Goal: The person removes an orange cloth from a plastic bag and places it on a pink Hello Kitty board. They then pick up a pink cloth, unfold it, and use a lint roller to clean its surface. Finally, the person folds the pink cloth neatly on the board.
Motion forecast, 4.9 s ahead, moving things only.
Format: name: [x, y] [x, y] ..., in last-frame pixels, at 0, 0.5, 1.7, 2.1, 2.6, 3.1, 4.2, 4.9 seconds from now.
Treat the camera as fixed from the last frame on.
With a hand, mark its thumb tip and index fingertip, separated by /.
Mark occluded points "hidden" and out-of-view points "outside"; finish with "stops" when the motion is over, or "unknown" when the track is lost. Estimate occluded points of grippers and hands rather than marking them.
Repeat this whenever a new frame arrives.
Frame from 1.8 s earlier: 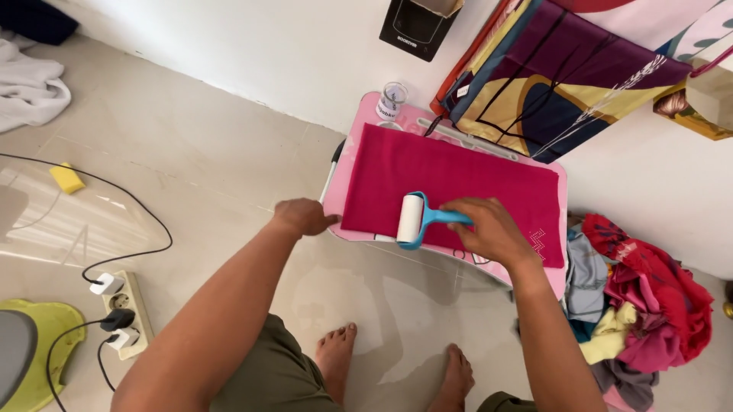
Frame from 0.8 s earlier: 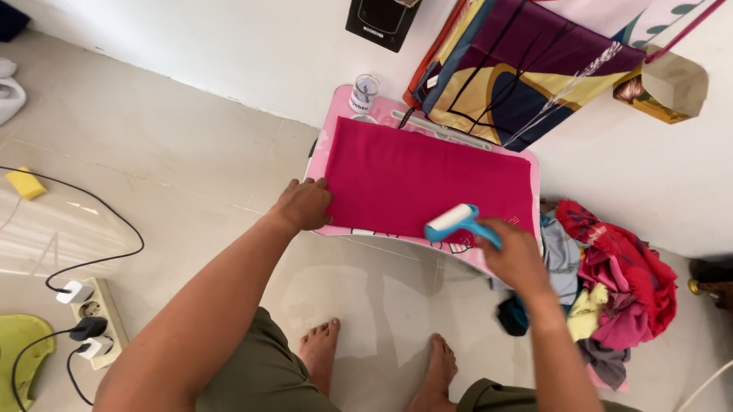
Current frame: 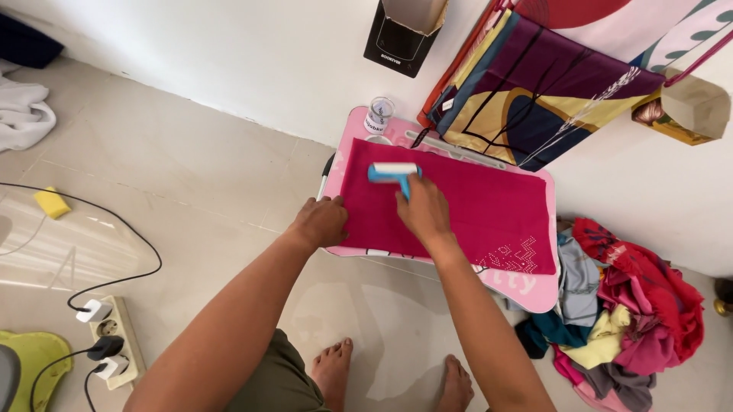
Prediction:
blue lint roller: [399, 179] [438, 215] [406, 224] [564, 263] [553, 226] [542, 191] [511, 232] [377, 152]
left hand: [346, 235]/[338, 223] [345, 235]/[333, 224] [329, 232]/[329, 223] [329, 232]/[331, 218] [328, 234]/[332, 221] [328, 235]/[333, 219] [336, 231]/[333, 223] [342, 235]/[336, 224]
right hand: [398, 195]/[407, 187] [439, 235]/[446, 228] [423, 233]/[418, 220] [588, 274]/[582, 260] [560, 238]/[566, 230] [559, 207]/[564, 196] [533, 252]/[534, 233] [373, 174]/[385, 161]

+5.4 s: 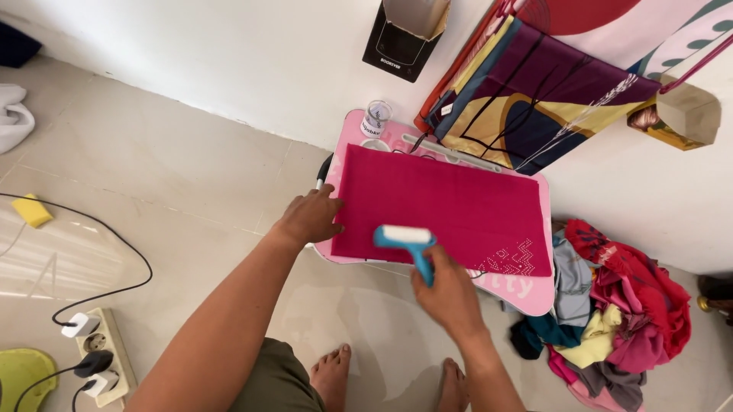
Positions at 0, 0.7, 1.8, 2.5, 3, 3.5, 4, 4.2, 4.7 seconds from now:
blue lint roller: [411, 246] [437, 220] [539, 249] [546, 191] [603, 230] outside [704, 153] stops
left hand: [341, 229]/[341, 207] [341, 237]/[344, 207] [337, 236]/[339, 214] [336, 229]/[336, 213] [325, 230]/[322, 208] [330, 227]/[322, 209] [344, 276]/[349, 250] [329, 271]/[338, 257] [329, 268]/[326, 265]
right hand: [415, 276]/[423, 259] [438, 243]/[445, 230] [556, 270]/[551, 254] [536, 207]/[548, 199] [586, 239]/[585, 241] [697, 151]/[706, 149] [668, 190]/outside [586, 236]/[616, 233] [344, 285]/[354, 248]

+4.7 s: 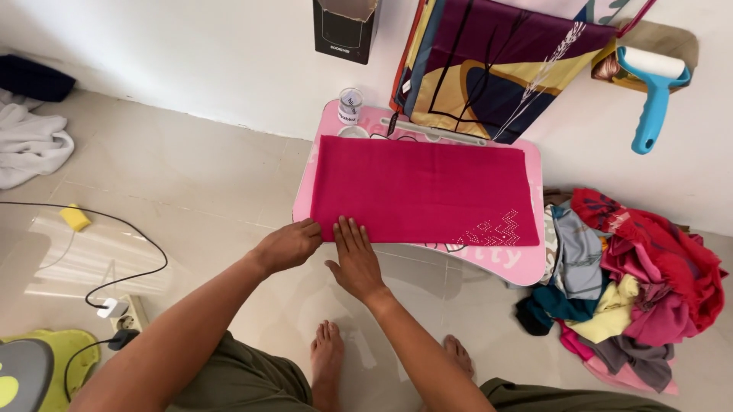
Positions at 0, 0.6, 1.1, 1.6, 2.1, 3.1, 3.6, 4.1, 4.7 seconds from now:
dark pink cloth with rhinestones: [424, 192] [421, 199] [411, 211] [442, 204] [447, 199] [461, 196] [458, 196] [461, 201] [462, 202]
left hand: [316, 246]/[314, 244] [324, 255]/[328, 249] [399, 212]/[405, 212] [408, 136]/[391, 170] [416, 157]/[411, 150] [430, 245]/[440, 216] [411, 234]/[424, 210] [439, 251]/[462, 232] [493, 240]/[507, 213]
right hand: [327, 260]/[335, 225] [323, 253]/[319, 228] [326, 259]/[315, 245] [514, 197]/[495, 193] [509, 212]/[500, 212] [518, 203]/[524, 193] [489, 212]/[499, 190] [493, 221]/[507, 200] [507, 185]/[520, 165]

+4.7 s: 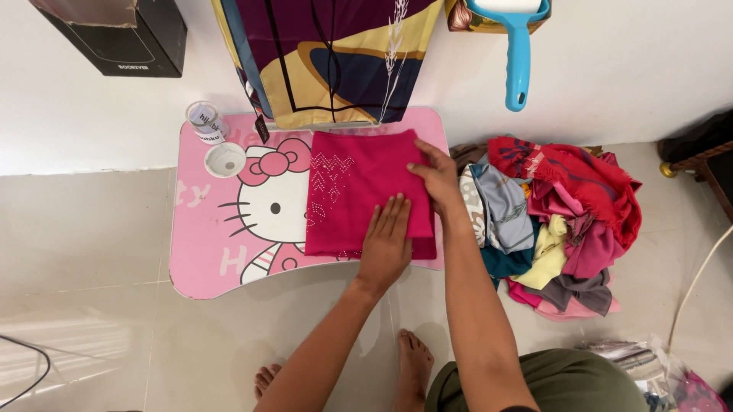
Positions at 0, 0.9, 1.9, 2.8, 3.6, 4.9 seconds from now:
blue lint roller: [517, 30] [517, 30] [517, 30] [517, 30] [517, 30] [516, 71]
left hand: [404, 231]/[410, 200] [426, 253]/[432, 227] [360, 236]/[349, 207] [358, 239]/[346, 209] [361, 240]/[341, 213] [330, 244]/[326, 220]
right hand: [406, 165]/[415, 138] [427, 176]/[429, 153] [389, 213]/[399, 189] [459, 212]/[455, 211] [493, 183]/[502, 167] [523, 109]/[528, 100]

